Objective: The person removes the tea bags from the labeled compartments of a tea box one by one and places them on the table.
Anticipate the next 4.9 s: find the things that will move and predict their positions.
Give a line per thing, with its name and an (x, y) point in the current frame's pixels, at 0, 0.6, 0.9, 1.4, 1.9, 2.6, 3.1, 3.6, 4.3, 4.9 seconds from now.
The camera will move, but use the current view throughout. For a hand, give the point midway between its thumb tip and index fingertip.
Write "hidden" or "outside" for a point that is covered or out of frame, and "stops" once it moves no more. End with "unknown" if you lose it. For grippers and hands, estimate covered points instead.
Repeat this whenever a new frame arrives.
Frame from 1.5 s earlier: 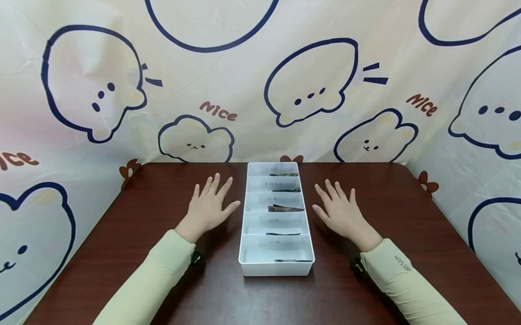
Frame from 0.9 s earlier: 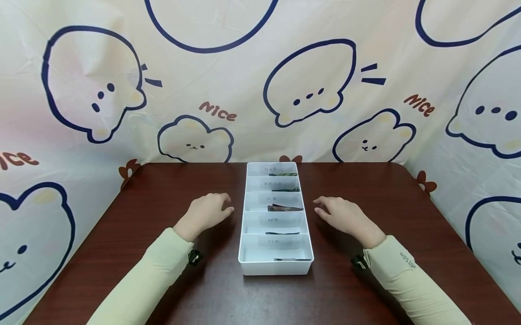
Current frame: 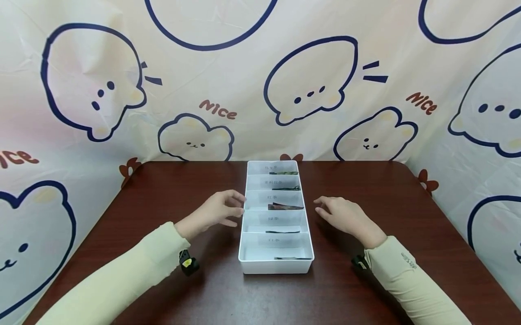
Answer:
white-label tea bag: (291, 258) (291, 258) (291, 258) (291, 258) (291, 258) (291, 258) (289, 259) (290, 258) (325, 176) (322, 161)
right hand: (311, 207) (311, 207) (311, 206) (311, 198) (298, 225) (294, 258) (293, 261) (294, 260) (327, 158) (321, 149)

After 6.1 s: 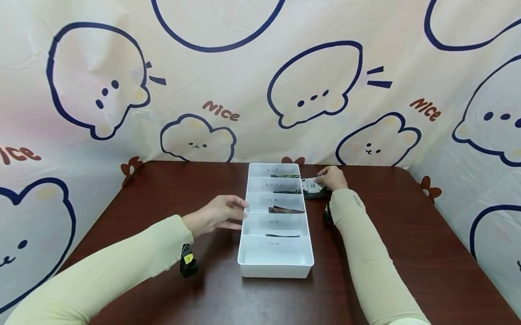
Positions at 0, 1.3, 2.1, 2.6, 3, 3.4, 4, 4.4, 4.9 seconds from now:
green-label tea bag: (282, 236) (282, 236) (282, 236) (282, 236) (282, 236) (282, 236) (282, 236) (283, 236) (305, 201)
right hand: (312, 179) (314, 179) (311, 155) (297, 187) (283, 216) (278, 230) (279, 241) (281, 238) (303, 186)

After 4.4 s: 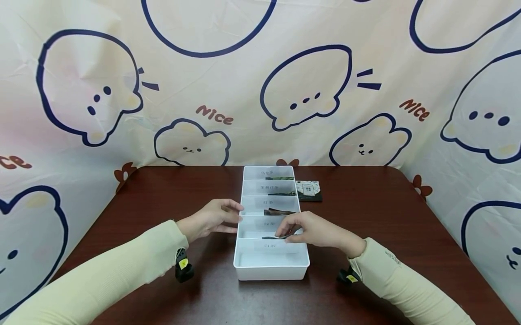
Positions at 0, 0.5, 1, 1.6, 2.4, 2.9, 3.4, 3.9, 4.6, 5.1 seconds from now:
green-label tea bag: (278, 237) (299, 202) (328, 158) (337, 169) (335, 189) stops
right hand: (276, 239) (296, 187) (325, 141) (332, 156) (331, 177) (331, 180) (332, 181) (331, 182) (331, 181) (326, 165)

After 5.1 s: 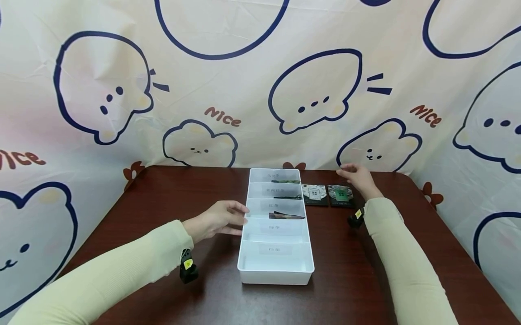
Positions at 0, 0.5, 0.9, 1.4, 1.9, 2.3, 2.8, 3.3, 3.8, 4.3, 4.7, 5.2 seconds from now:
red-label tea bag: (286, 216) (286, 216) (286, 216) (286, 216) (283, 216) (284, 215) (283, 215) (284, 215) (288, 205) (319, 185) (356, 169) (378, 173)
right hand: (334, 169) (309, 167) (290, 193) (284, 207) (282, 216) (283, 218) (283, 217) (283, 214) (289, 195) (319, 166) (356, 151) (376, 156)

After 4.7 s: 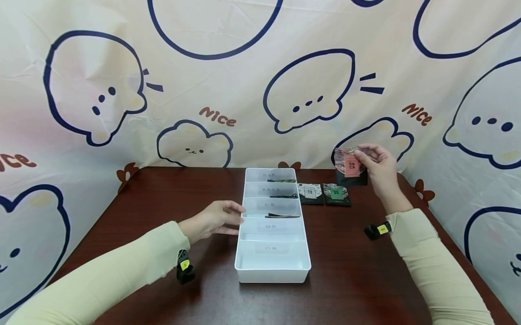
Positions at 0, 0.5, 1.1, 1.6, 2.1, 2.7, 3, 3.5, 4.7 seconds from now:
red-label tea bag: (351, 167) (372, 171) (368, 186) (364, 193) stops
right hand: (350, 150) (370, 155) (366, 170) (362, 179) (361, 184) (361, 187) (361, 187) (361, 173) (288, 191)

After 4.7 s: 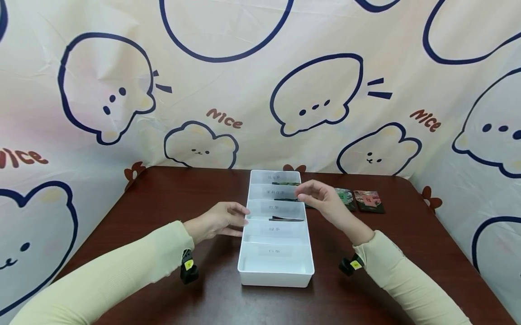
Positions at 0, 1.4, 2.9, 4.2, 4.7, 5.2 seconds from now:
red-label tea bag: (286, 218) (285, 219) (292, 201) (334, 202) (325, 218) (320, 223)
right hand: (293, 194) (282, 222) (294, 190) (333, 185) (321, 201) (315, 208)

